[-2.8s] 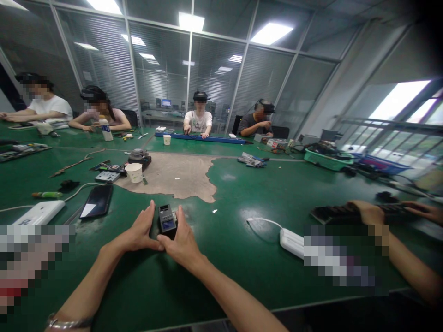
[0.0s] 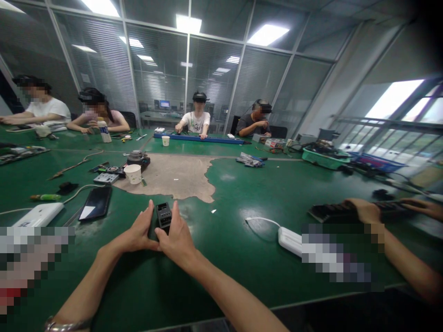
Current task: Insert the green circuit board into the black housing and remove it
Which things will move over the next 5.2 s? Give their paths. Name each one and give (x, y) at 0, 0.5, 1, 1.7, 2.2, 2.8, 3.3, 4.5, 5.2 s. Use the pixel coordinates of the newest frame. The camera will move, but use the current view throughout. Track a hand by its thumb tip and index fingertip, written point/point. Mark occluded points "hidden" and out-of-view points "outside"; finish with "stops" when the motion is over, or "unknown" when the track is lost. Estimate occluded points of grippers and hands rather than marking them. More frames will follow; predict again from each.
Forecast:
black plastic housing: (165, 217) (165, 222) (172, 211) (196, 222) (196, 221) (162, 216) (164, 220) (189, 211) (195, 217)
left hand: (161, 244)/(151, 201) (162, 242)/(151, 201) (161, 244)/(152, 202) (162, 243)/(152, 202) (162, 240)/(151, 201) (161, 245)/(149, 202) (161, 246)/(152, 203) (162, 246)/(158, 207) (163, 244)/(159, 205)
right hand: (158, 231)/(176, 200) (160, 238)/(175, 205) (170, 220)/(187, 194) (190, 236)/(212, 211) (193, 234)/(208, 211) (160, 230)/(174, 198) (159, 237)/(174, 203) (186, 220)/(201, 198) (191, 228)/(205, 204)

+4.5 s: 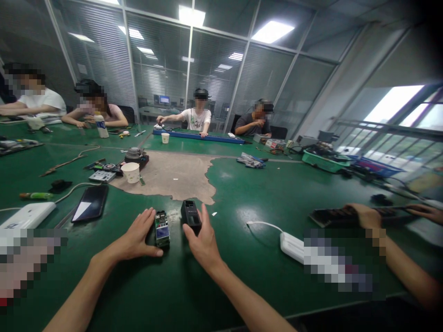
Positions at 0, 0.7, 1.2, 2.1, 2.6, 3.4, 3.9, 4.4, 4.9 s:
black plastic housing: (191, 216) (196, 222) (165, 216) (162, 225) (174, 209) (196, 221) (171, 213) (162, 219) (160, 225)
right hand: (187, 225)/(203, 202) (192, 234)/(208, 208) (159, 234)/(177, 201) (155, 248)/(174, 211) (169, 226)/(189, 198) (194, 237)/(208, 210) (168, 232)/(184, 200) (157, 240)/(174, 206) (157, 245)/(172, 209)

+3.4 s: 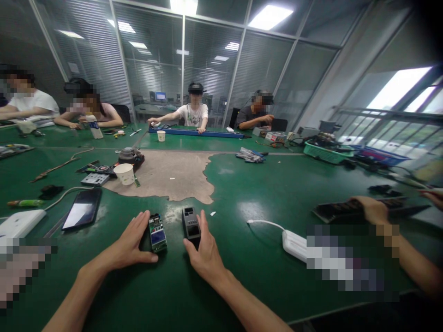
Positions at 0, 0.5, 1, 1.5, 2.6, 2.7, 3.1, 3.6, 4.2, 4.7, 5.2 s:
black plastic housing: (191, 225) (162, 219) (153, 225) (151, 232) (185, 215) (193, 219) (196, 224) (172, 216) (152, 224) (153, 229) (154, 224)
left hand: (154, 255)/(150, 211) (154, 254)/(149, 212) (151, 255)/(143, 209) (150, 258)/(144, 211) (153, 251)/(150, 211) (154, 250)/(149, 211) (155, 249)/(150, 210) (154, 251)/(151, 212) (153, 251)/(142, 209) (151, 249)/(144, 209) (151, 245)/(144, 210)
right hand: (189, 242)/(204, 212) (159, 240)/(176, 203) (148, 248)/(166, 210) (149, 254)/(164, 213) (183, 229)/(199, 201) (193, 232)/(207, 205) (194, 239)/(211, 210) (170, 232)/(188, 200) (147, 241)/(166, 205) (148, 248)/(168, 211) (150, 246)/(170, 210)

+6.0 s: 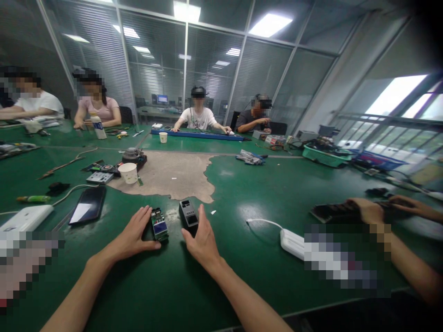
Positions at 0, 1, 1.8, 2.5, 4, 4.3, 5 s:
black plastic housing: (188, 215) (156, 216) (156, 215) (188, 216) (155, 223) (157, 217) (189, 218)
left hand: (158, 243)/(154, 209) (155, 245)/(144, 204) (154, 247)/(147, 207) stops
right hand: (186, 229)/(203, 204) (151, 230)/(169, 200) (153, 230)/(170, 200) (186, 229)/(199, 204) (151, 241)/(168, 210) (153, 232)/(170, 203) (186, 233)/(200, 207)

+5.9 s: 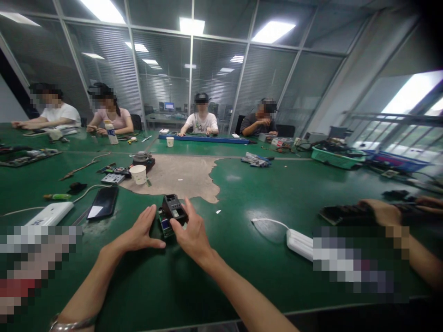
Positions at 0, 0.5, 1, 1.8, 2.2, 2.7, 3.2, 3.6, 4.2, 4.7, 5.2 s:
black plastic housing: (174, 208) (161, 219) (164, 212) (195, 213) (194, 213) (165, 210) (162, 218) (163, 217) (196, 209) (196, 212) (177, 206)
right hand: (174, 221)/(184, 197) (159, 234)/(171, 205) (161, 223)/(176, 197) (193, 227)/(208, 203) (193, 223)/(205, 201) (163, 221)/(175, 195) (162, 232)/(172, 203) (160, 232)/(172, 203) (194, 219)/(204, 198) (192, 226)/(207, 201) (175, 219)/(188, 193)

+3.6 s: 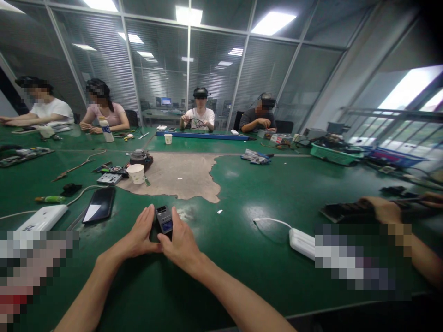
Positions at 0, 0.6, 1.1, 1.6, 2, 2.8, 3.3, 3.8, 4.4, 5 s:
black plastic housing: (164, 220) (198, 211) (198, 214) (178, 210) (163, 216) (163, 221) (191, 208) (197, 214) (187, 211) (163, 217)
right hand: (161, 237)/(173, 205) (196, 222)/(207, 199) (194, 229)/(209, 203) (176, 223)/(190, 195) (160, 231)/(172, 200) (161, 238)/(174, 207) (189, 219)/(203, 194) (194, 229)/(208, 202) (189, 220)/(201, 196) (162, 231)/(173, 202)

